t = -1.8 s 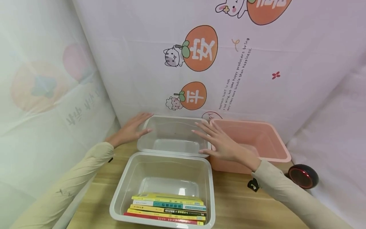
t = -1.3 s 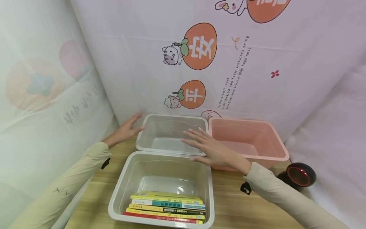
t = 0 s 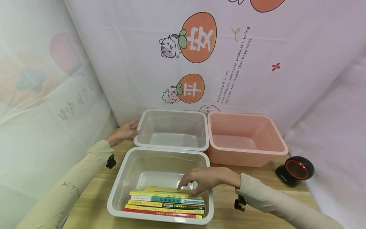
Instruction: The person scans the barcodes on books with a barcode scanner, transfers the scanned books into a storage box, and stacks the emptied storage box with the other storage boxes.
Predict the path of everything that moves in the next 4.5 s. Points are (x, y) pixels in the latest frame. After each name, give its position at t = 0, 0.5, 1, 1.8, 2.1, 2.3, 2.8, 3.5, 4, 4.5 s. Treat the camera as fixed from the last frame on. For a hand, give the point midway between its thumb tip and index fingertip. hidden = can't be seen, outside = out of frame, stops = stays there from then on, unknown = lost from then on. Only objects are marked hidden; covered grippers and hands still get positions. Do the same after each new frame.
yellow book with a teal title panel: (166, 191) (165, 189) (166, 173) (167, 171) (167, 172) (169, 169) (191, 148) (238, 133) (262, 144) (285, 161)
right hand: (186, 194) (196, 188) (187, 163) (186, 157) (186, 157) (188, 151) (214, 126) (265, 112) (281, 119) (292, 132)

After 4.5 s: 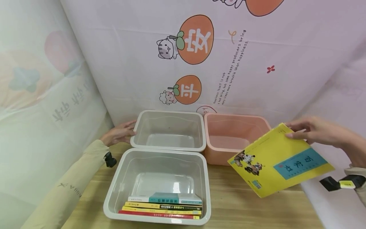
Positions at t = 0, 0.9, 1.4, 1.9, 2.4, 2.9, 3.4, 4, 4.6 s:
yellow book with a teal title panel: (280, 161) hidden hidden (303, 169) (278, 153) (253, 133) (228, 128) (201, 127) (185, 131)

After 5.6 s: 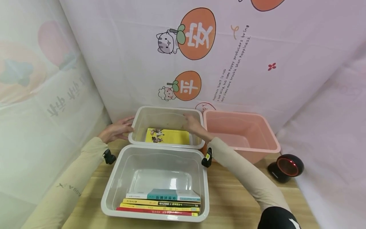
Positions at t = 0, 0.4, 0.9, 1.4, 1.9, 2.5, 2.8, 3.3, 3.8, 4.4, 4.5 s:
white and teal illustrated fairy-tale book: (163, 195) (163, 195) (163, 195) (163, 195) (163, 195) (163, 195) (163, 195) (162, 194) (161, 191) (159, 183) (157, 179)
right hand: (186, 121) (183, 120) (178, 128) (173, 149) (179, 172) (182, 193) (185, 196) (185, 196) (182, 191) (189, 179) (186, 175)

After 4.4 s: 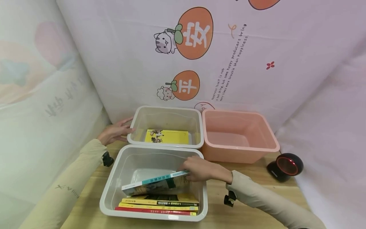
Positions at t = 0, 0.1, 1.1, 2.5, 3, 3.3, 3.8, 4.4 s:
white and teal illustrated fairy-tale book: (158, 183) (156, 179) (165, 170) (185, 143) (199, 134) (208, 131) (224, 131) (249, 134)
right hand: (188, 178) (184, 174) (179, 153) (210, 123) (224, 114) (233, 111) (248, 109) (273, 112)

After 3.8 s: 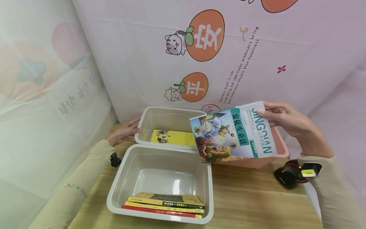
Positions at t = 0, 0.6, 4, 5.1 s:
white and teal illustrated fairy-tale book: (233, 133) (259, 137) (307, 170) (244, 127)
right hand: (259, 112) (284, 116) (320, 141) (277, 108)

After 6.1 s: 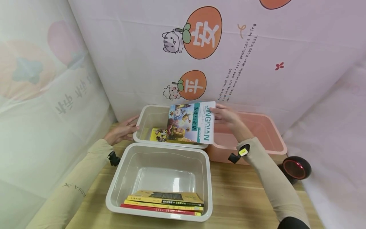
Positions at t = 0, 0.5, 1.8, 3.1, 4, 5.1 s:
white and teal illustrated fairy-tale book: (191, 123) (177, 126) (173, 136) stops
right hand: (213, 107) (196, 110) (191, 112) (181, 125) (173, 156) (183, 204)

